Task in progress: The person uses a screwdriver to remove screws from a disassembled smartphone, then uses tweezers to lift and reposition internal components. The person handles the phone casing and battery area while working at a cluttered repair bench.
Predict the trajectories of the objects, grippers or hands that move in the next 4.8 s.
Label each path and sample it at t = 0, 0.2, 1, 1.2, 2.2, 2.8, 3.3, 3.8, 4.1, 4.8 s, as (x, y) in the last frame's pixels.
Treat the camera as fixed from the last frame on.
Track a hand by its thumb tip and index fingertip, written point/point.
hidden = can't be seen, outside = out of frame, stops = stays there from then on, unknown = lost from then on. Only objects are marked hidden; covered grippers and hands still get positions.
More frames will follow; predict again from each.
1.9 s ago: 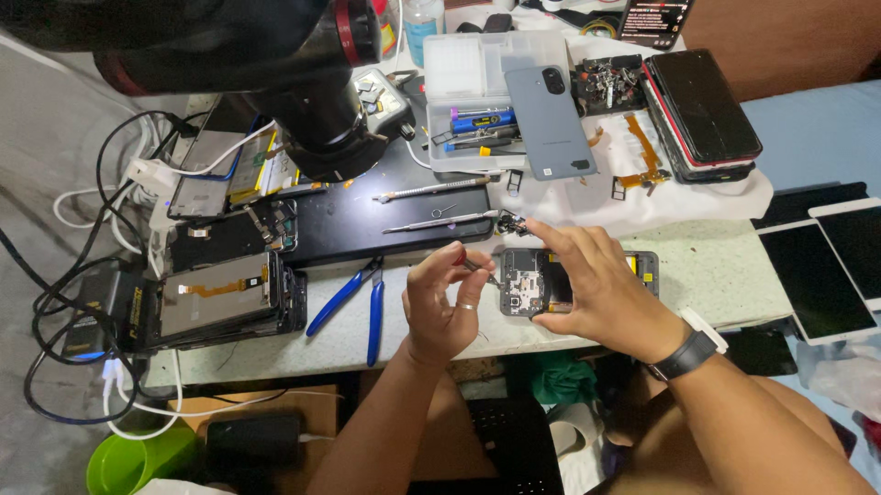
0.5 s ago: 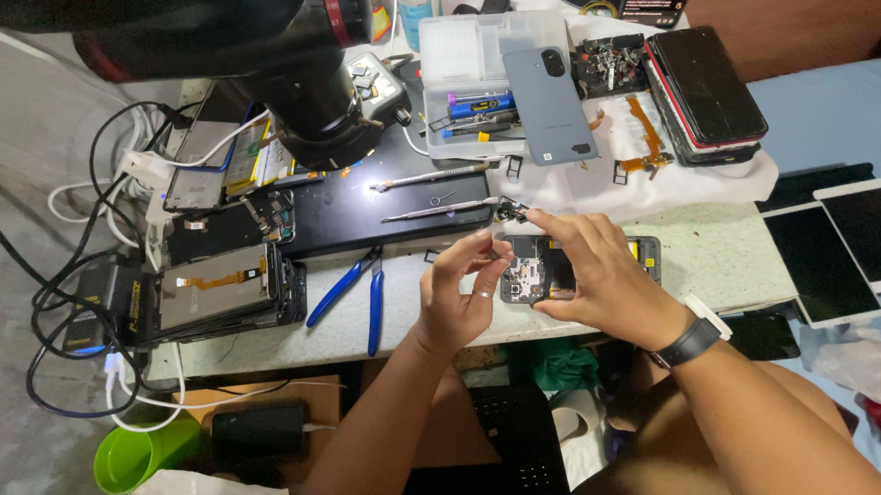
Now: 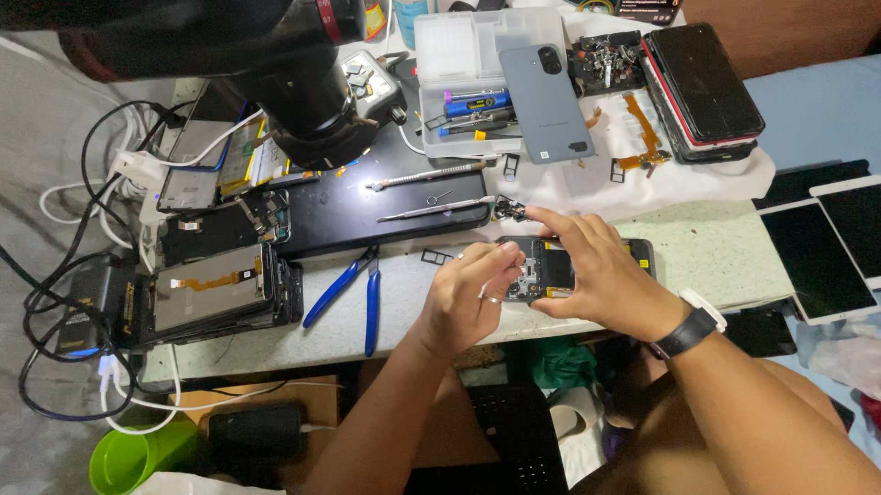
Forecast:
opened smartphone with exposed battery: (575, 269) (574, 270) (581, 246) (581, 246) (593, 271) stops
silver screwdriver with red cap: (507, 256) (513, 255) (532, 260) (530, 260) (519, 263) (524, 255) (523, 256) (521, 257) (521, 255) (527, 249)
left hand: (517, 271)/(509, 245) (521, 266)/(518, 241) (524, 278)/(547, 250) (526, 276)/(544, 254) (531, 273)/(529, 240) (525, 265)/(529, 234) (537, 268)/(528, 234) (532, 267)/(522, 232) (531, 267)/(522, 231) (530, 269)/(531, 226)
right hand: (539, 307)/(530, 208) (537, 307)/(527, 212) outside outside (543, 298)/(536, 264) stops

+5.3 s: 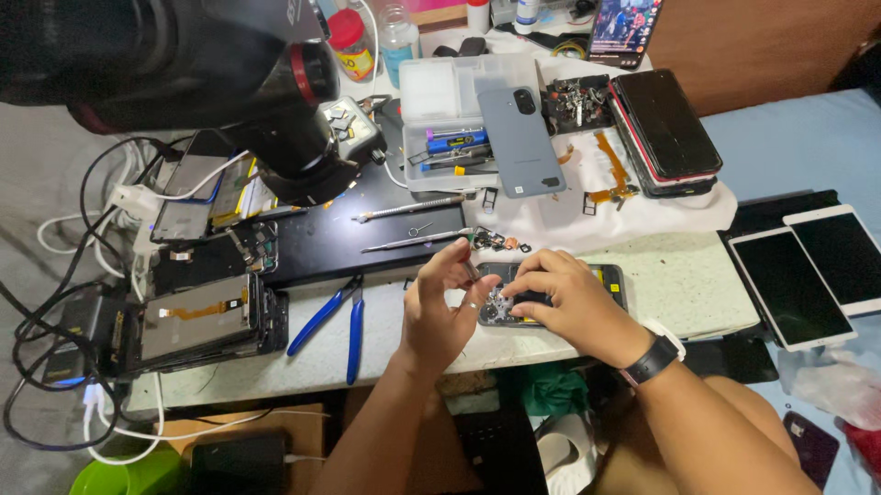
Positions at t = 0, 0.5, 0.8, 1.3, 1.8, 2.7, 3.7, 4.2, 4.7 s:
silver screwdriver with red cap: (472, 268) (458, 260) (463, 246) (438, 246) (441, 271) (442, 280) (446, 279) (449, 285) (451, 286)
left hand: (494, 281)/(457, 243) (486, 269)/(437, 236) (498, 256)/(442, 220) (467, 256)/(415, 222) (450, 281)/(416, 254) (452, 290)/(413, 272) (458, 289)/(424, 268) (462, 291)/(428, 275) (467, 293)/(435, 275)
right hand: (514, 315)/(509, 295) (509, 296)/(513, 289) (511, 285)/(514, 280) (524, 319)/(517, 260) (531, 331)/(517, 252) (528, 331)/(519, 237) (530, 330)/(515, 238) (532, 327)/(512, 244) (530, 327)/(511, 247)

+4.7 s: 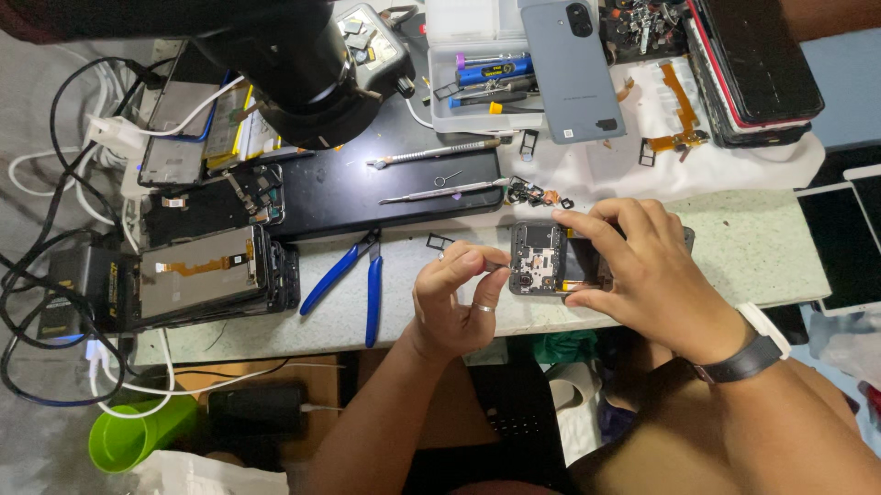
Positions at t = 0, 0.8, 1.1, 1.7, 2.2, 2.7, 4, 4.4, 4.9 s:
silver screwdriver with red cap: (490, 264) (493, 279) (504, 296) (508, 287) (507, 295) (569, 329) (550, 103) (531, 98) (499, 209)
left hand: (504, 270)/(474, 255) (492, 260)/(453, 243) (475, 254)/(469, 234) (466, 274)/(490, 245) (465, 262)/(482, 237) (520, 249)/(488, 222) (504, 248)/(466, 222) (502, 249)/(466, 220) (480, 256)/(439, 228)
right hand: (573, 307)/(560, 216) (574, 306)/(562, 215) (575, 305)/(563, 215) (575, 307)/(564, 219) (573, 307)/(572, 206) (573, 306)/(571, 208) outside outside (658, 285)/(649, 203)

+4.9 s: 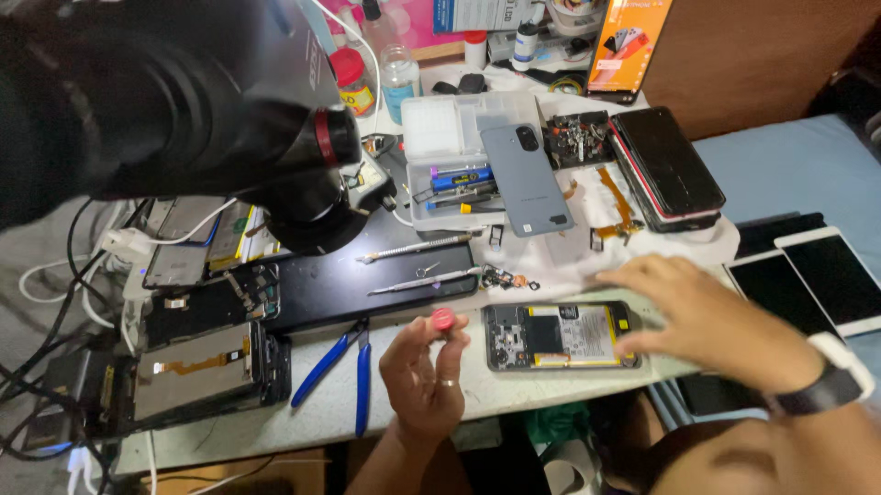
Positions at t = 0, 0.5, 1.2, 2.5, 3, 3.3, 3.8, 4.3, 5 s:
opened smartphone with exposed battery: (562, 337) (562, 331) (569, 331) (573, 334) (572, 311) (558, 302) (566, 329) (564, 334) (565, 323)
silver screwdriver with red cap: (442, 327) (463, 338) (436, 352) stops
left hand: (457, 336)/(418, 315) (458, 349)/(466, 334) (516, 368)/(511, 344) (509, 353)/(500, 339) (553, 316)/(492, 269) (571, 301)/(496, 228) (571, 325)/(512, 234) (567, 341)/(519, 234) (585, 371)/(516, 275)
right hand: (619, 350)/(601, 277) (615, 378)/(596, 288) (615, 380)/(604, 286) (620, 382)/(621, 306) (631, 352)/(632, 328) (597, 369)/(609, 330) (582, 361)/(567, 307) (580, 369)/(565, 301) (599, 380)/(590, 305)

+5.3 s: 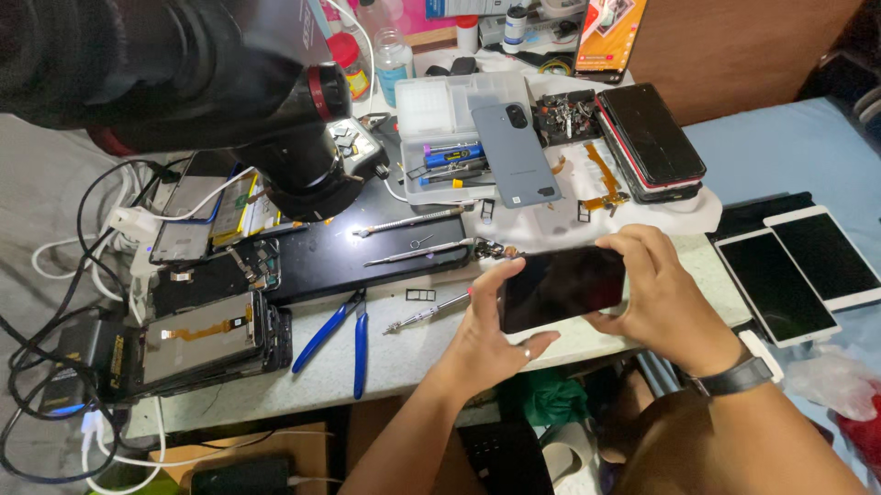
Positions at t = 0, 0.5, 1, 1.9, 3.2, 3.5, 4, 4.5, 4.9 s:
opened smartphone with exposed battery: (562, 287) (551, 285) (549, 286) (556, 255) (590, 226) (590, 227) (583, 234) stops
left hand: (556, 336)/(518, 261) (500, 299)/(503, 279) (506, 310)/(504, 310) (521, 296)/(517, 281) (561, 296)/(570, 245) (561, 300)/(572, 245) (554, 306)/(556, 255) (545, 310)/(553, 257) (544, 315)/(555, 258)
right hand: (589, 317)/(601, 240) (585, 287)/(573, 253) (589, 285)/(568, 271) (593, 255)/(591, 198) (568, 293)/(621, 202) (567, 298)/(619, 204) (558, 299)/(608, 207) (551, 309)/(589, 210) (557, 306)/(590, 215)

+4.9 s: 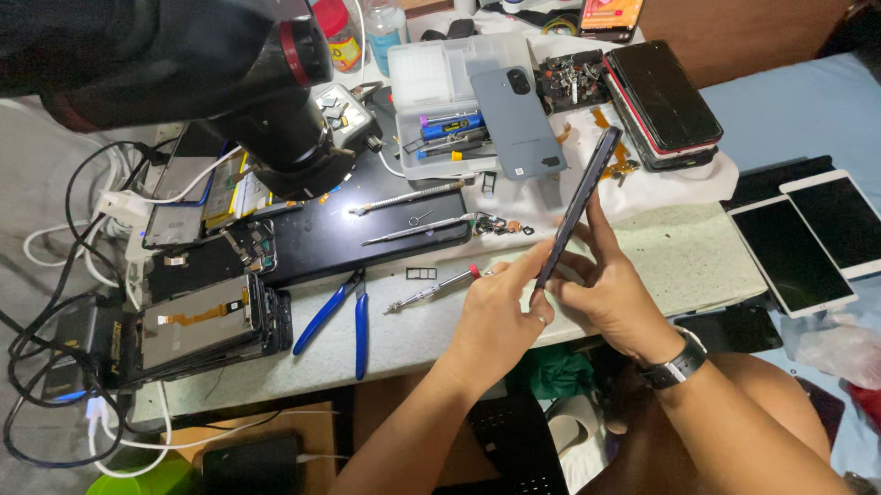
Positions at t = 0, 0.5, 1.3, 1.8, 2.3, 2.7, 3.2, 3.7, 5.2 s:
opened smartphone with exposed battery: (577, 208) (577, 234) (561, 221) (561, 222) (559, 227) (560, 221) (567, 224) (570, 222) (563, 234)
left hand: (543, 296)/(553, 235) (544, 323)/(552, 268) (533, 310)/(535, 265) (530, 314)/(534, 266) (531, 313)/(531, 267) (534, 306)/(534, 265) (539, 308)/(540, 272) (549, 312)/(543, 282) (535, 329)/(544, 288)
right hand: (556, 286)/(592, 188) (559, 309)/(563, 242) (543, 313)/(567, 216) (548, 308)/(570, 214) (546, 301)/(566, 215) (553, 292)/(570, 216) (586, 280)/(588, 209) (588, 283)/(593, 207) (604, 281)/(583, 213)

